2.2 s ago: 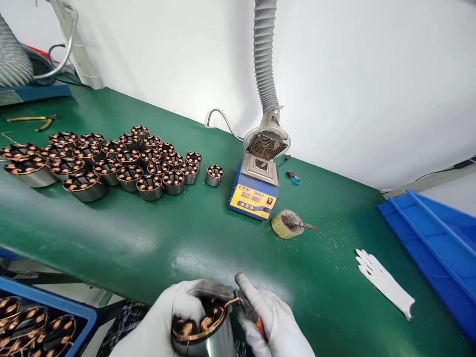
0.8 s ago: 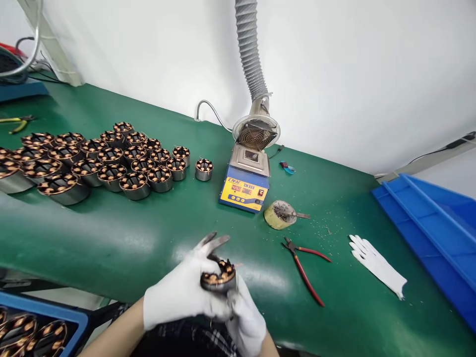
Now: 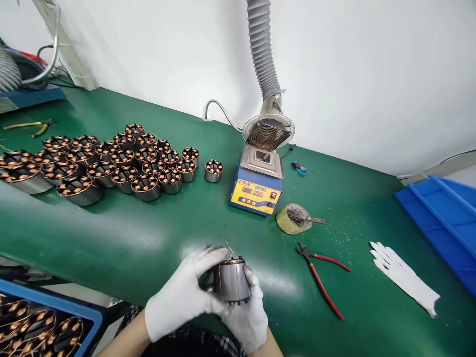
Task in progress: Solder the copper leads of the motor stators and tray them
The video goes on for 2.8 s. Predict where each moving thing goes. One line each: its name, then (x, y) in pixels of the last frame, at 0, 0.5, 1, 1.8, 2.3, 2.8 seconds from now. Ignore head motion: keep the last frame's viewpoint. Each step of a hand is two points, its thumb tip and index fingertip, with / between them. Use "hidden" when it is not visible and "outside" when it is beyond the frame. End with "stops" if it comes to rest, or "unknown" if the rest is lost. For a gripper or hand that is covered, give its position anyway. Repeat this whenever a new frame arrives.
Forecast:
copper-wound motor stator: (232, 280) (233, 285) (221, 294) (217, 287) stops
left hand: (224, 300)/(229, 255) (225, 311)/(234, 264) (221, 257)/(219, 255) (193, 241)/(195, 232) (210, 245)/(206, 230) (221, 264)/(218, 248)

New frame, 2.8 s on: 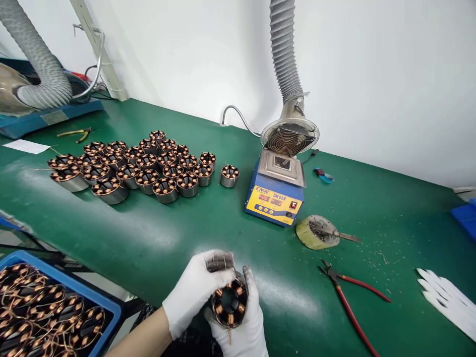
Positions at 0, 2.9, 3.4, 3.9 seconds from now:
copper-wound motor stator: (230, 300) (327, 144) (320, 164) (292, 243)
right hand: (212, 304)/(246, 267) (327, 128)/(325, 132) (298, 172)/(327, 147) (300, 242)/(300, 241)

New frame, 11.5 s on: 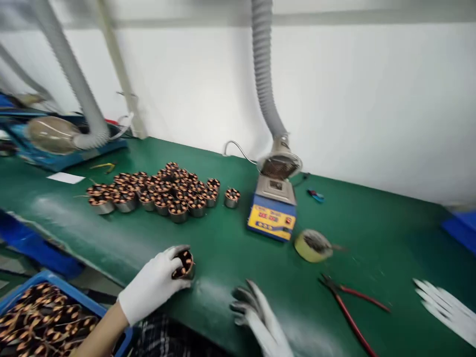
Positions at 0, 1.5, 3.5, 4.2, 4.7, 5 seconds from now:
red-handled cutting pliers: (344, 297) (343, 293) (338, 284) stops
copper-wound motor stator: (183, 266) (238, 309) (262, 299) (260, 302) (242, 299) (238, 306)
left hand: (184, 278)/(184, 274) (242, 322)/(249, 301) (256, 298)/(255, 266) (241, 252)/(242, 248) (240, 259)/(241, 254) (228, 242)/(231, 244)
right hand: (246, 307)/(241, 283) (339, 295)/(352, 286) unknown

